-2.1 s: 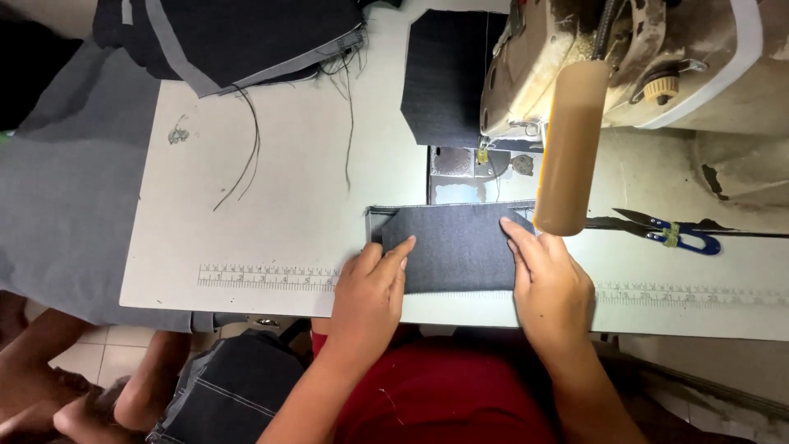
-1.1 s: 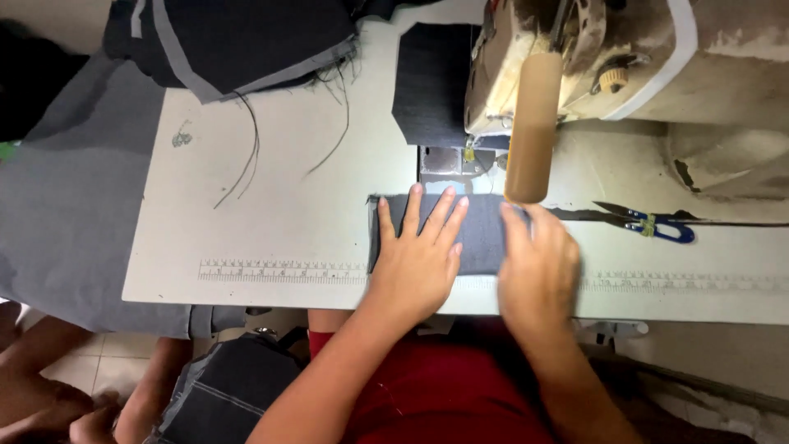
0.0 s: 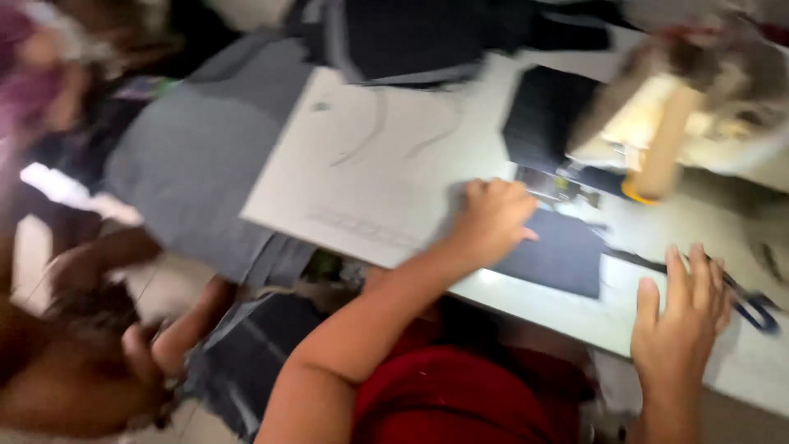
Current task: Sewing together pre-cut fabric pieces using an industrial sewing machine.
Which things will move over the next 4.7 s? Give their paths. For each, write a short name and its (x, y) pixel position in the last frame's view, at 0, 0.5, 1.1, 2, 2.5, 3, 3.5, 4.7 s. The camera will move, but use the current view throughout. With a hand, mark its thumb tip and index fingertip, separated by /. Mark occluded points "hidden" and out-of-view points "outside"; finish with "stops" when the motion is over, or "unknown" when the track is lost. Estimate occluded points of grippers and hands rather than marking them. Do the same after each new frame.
dark denim pocket piece: (542, 247) (568, 314) (541, 257) (559, 244) (566, 213) (566, 192) (566, 180) (542, 154)
dark denim pocket piece: (552, 123) (552, 123) (552, 123) (552, 123) (552, 123) (552, 123) (552, 123) (526, 92)
left hand: (532, 240)/(531, 211) (550, 273)/(576, 256) (531, 250)/(544, 224) (556, 221)/(572, 198) (549, 223)/(566, 210) (532, 216)/(561, 208) (528, 218)/(547, 212) (539, 164)/(554, 144)
right hand: (649, 285)/(675, 255) (610, 344)/(618, 294) (519, 322)/(523, 305) (576, 335)/(547, 295) (577, 305)/(551, 268) (587, 285)/(555, 240) (578, 261)/(556, 224) (602, 285)/(578, 253)

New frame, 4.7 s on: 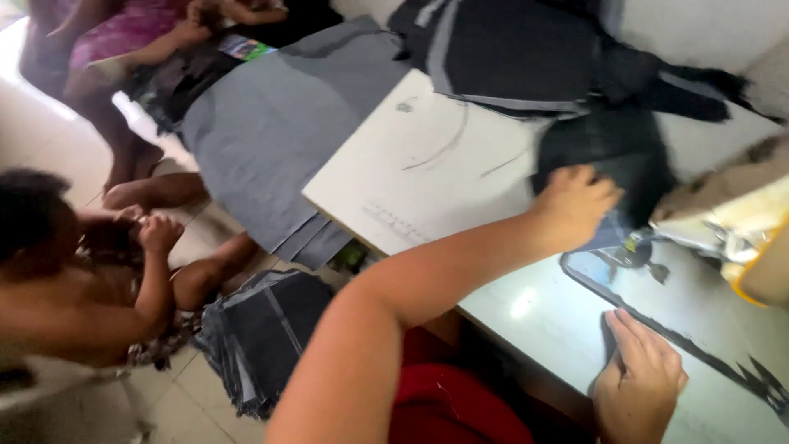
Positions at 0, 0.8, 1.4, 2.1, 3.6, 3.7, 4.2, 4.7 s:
dark denim pocket piece: (598, 207) (657, 305) (652, 304) (647, 265) (695, 163) stops
dark denim pocket piece: (602, 143) (534, 385) (550, 387) (542, 359) (594, 307) (594, 307) (612, 284) (627, 253)
left hand: (594, 217)/(615, 201) (568, 278)/(594, 263) (586, 285)/(618, 265) (584, 281)/(611, 271) (597, 282)/(623, 255) (598, 281)/(624, 252) (595, 286)/(617, 264) (585, 276)/(607, 266)
right hand: (629, 356)/(613, 317) outside (588, 392)/(568, 352) (595, 397)/(574, 334) (569, 337)/(582, 314) (571, 336)/(583, 314) (593, 360)/(587, 318) (609, 346)/(598, 298)

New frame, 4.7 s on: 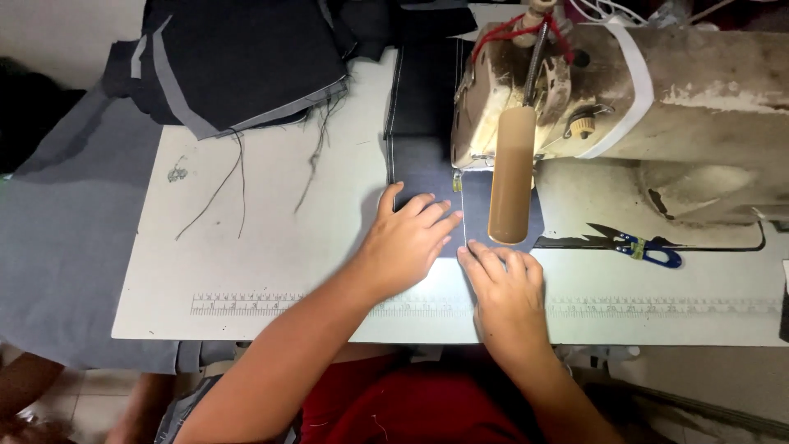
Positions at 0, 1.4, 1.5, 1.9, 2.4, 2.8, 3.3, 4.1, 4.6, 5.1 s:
dark denim pocket piece: (432, 72) (432, 72) (432, 72) (403, 124) (328, 271) (328, 275) (267, 379) outside hidden hidden
dark denim pocket piece: (464, 197) (391, 158) (385, 179) (390, 182) (376, 296) (393, 310) (384, 322) outside outside outside
blue-handled thread snips: (636, 247) (558, 261) (514, 256) (459, 204) (524, 244) (442, 268) (407, 272) (528, 283) (416, 394) (394, 384)
left hand: (444, 237)/(457, 216) (442, 200)/(419, 162) (443, 204)/(414, 170) (427, 197)/(407, 189) (389, 297)/(386, 278) (395, 294)/(386, 241) (382, 319)/(368, 262) outside/(160, 442) outside outside
right hand: (496, 286)/(464, 252) (546, 270)/(566, 258) (505, 267)/(524, 262) (456, 213)/(476, 217) (516, 249)/(528, 251) (449, 275)/(453, 268) (411, 284)/(415, 276) (529, 288)/(522, 276) (410, 405)/(415, 389) (382, 400)/(387, 380)

